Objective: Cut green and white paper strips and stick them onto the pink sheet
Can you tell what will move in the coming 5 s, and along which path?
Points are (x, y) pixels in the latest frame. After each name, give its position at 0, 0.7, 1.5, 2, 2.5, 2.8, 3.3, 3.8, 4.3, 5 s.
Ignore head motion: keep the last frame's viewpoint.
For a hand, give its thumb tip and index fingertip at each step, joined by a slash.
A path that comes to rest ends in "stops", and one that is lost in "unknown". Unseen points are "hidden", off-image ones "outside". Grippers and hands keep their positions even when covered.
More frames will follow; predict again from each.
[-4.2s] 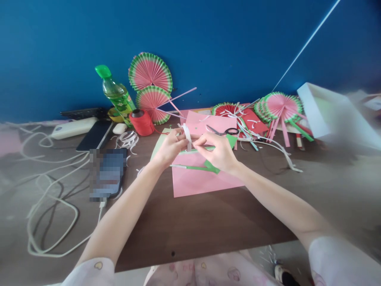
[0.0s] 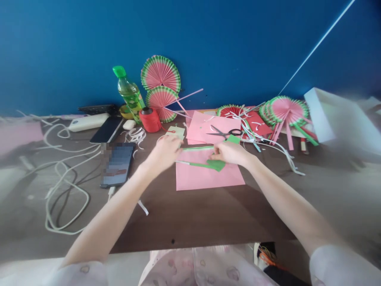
wide green paper piece: (217, 163) (240, 155) (240, 149) stops
piece of white tape: hidden hidden (202, 150) (202, 156) (201, 161) stops
left hand: (183, 152)/(186, 148) (187, 181)/(192, 163) (196, 151)/(195, 156) (193, 159)/(191, 164) (194, 161)/(190, 165) (195, 161)/(190, 165) (195, 161)/(190, 165) (195, 161)/(189, 164) (195, 161)/(189, 164) (192, 162)/(186, 165)
right hand: (209, 158)/(219, 156) (225, 163)/(237, 159) (209, 144)/(212, 142) (208, 156)/(211, 154) (209, 160)/(208, 158) stops

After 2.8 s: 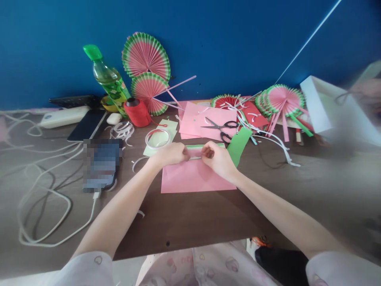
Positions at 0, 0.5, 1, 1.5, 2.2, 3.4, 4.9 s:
wide green paper piece: (239, 146) (239, 146) (239, 146) (239, 146) (239, 146) (239, 146) (179, 144)
left hand: (189, 158)/(183, 162) (189, 158)/(184, 162) (189, 158)/(182, 161) (188, 158)/(183, 161) (186, 159)/(179, 162) (180, 160)/(173, 162) (178, 130)/(177, 129)
right hand: (205, 158)/(204, 154) (206, 158)/(203, 154) (206, 158)/(203, 154) (206, 158)/(202, 153) (206, 156)/(203, 155) (218, 140)/(219, 135) unknown

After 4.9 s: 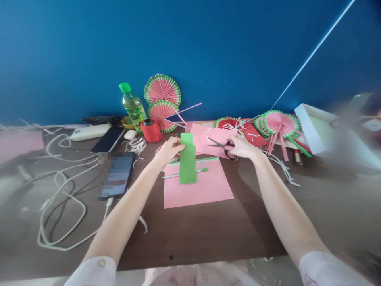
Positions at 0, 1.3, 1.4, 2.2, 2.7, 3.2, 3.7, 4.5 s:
wide green paper piece: (188, 159) (184, 160) (184, 160) (187, 164) (188, 164) (188, 163) (187, 165) (190, 191)
black-handled scissors: hidden (230, 135) (229, 141) (215, 152) (214, 152) (215, 152) (215, 152) (219, 166)
left hand: (186, 147)/(185, 146) (187, 147)/(186, 150) (187, 146)/(186, 150) (192, 150)/(190, 155) (193, 151)/(190, 156) (193, 150)/(190, 155) (193, 150)/(192, 154) (202, 170)/(195, 175)

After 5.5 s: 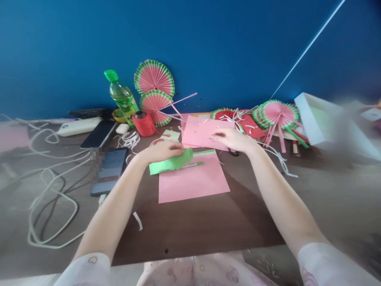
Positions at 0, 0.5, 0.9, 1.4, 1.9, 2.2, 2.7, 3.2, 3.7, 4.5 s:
wide green paper piece: (171, 163) (170, 152) (173, 140) (168, 140) stops
black-handled scissors: (231, 148) (230, 144) (229, 140) stops
short green paper strip: hidden (206, 144) (206, 148) (204, 161) (202, 163) (203, 162) (203, 164) (201, 165) (200, 165) (203, 164)
left hand: (184, 151)/(181, 157) (179, 142)/(179, 146) (182, 131)/(186, 128) (187, 180)/(192, 165) (184, 178)/(191, 166) (183, 177)/(191, 165) (184, 176)/(191, 166) (184, 176)/(190, 165) (181, 173)/(189, 165) (157, 150)/(159, 148)
right hand: (212, 139)/(209, 140) (204, 140)/(206, 141) (209, 147)/(214, 147) (208, 160)/(210, 166) (207, 162)/(209, 166) (206, 164)/(206, 157) (203, 165)/(203, 165) (204, 165)/(202, 165) (202, 166)/(197, 168) (221, 150)/(216, 150)

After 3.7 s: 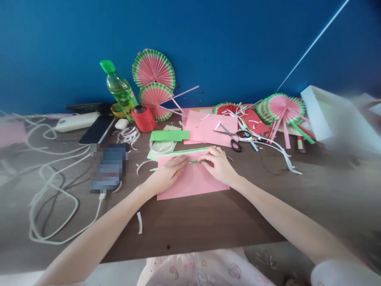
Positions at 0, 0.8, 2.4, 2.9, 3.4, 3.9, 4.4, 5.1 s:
white tape roll: (163, 146) (159, 142) (187, 130) (184, 133) (181, 140) stops
left hand: (183, 170)/(191, 161) (157, 145)/(159, 144) (187, 132)/(185, 133) (179, 137)/(178, 137) (186, 140)/(188, 142) (184, 134)/(186, 142) (183, 135)/(185, 142) (182, 136)/(181, 143)
right hand: (203, 162)/(199, 164) (224, 146)/(218, 146) unknown

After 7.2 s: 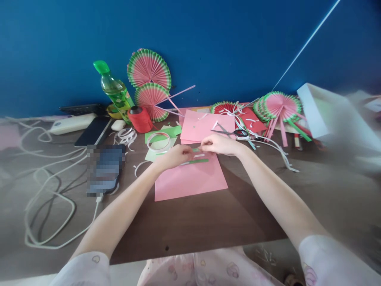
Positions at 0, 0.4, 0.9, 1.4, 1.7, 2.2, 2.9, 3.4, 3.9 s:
piece of white tape: (198, 153) (199, 157) (198, 160) stops
right hand: (200, 150)/(203, 154) (202, 157)/(204, 160) (205, 160)/(207, 161) (202, 160)/(207, 160) (201, 160)/(205, 161) (202, 161)/(206, 161) (202, 161)/(207, 161) (203, 162)/(210, 159) (214, 157)/(215, 158)

